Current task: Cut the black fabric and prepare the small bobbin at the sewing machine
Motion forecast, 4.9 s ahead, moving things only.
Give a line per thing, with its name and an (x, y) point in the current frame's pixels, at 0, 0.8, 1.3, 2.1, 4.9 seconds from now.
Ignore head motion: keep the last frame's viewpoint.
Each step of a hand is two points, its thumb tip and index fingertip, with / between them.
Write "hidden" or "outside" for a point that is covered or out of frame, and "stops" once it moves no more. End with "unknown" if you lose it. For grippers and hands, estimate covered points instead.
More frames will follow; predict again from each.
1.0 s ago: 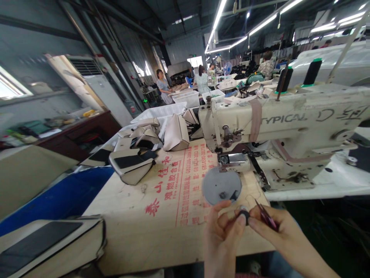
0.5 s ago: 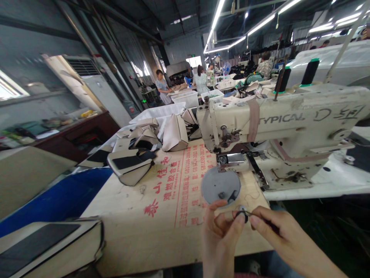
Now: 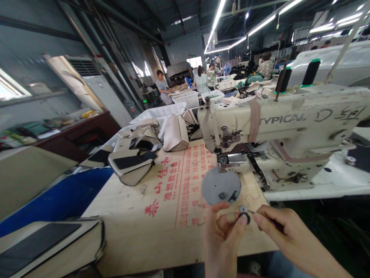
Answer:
thread snips: (277, 225) (257, 206) (233, 183) (227, 158) (259, 188)
small bobbin of black thread: (245, 219) (239, 210) (222, 191) hidden hidden
small silver bobbin: (243, 209) (243, 209) (243, 209) (243, 209) (249, 199)
left hand: (246, 218)/(229, 205) (237, 213)/(225, 203) (219, 196)/(218, 189) (214, 167)/(213, 166) (229, 193)/(228, 195)
right hand: (254, 218)/(264, 235) (243, 210)/(248, 222) (222, 187)/(229, 200) (222, 157)/(223, 159) (251, 187)/(251, 197)

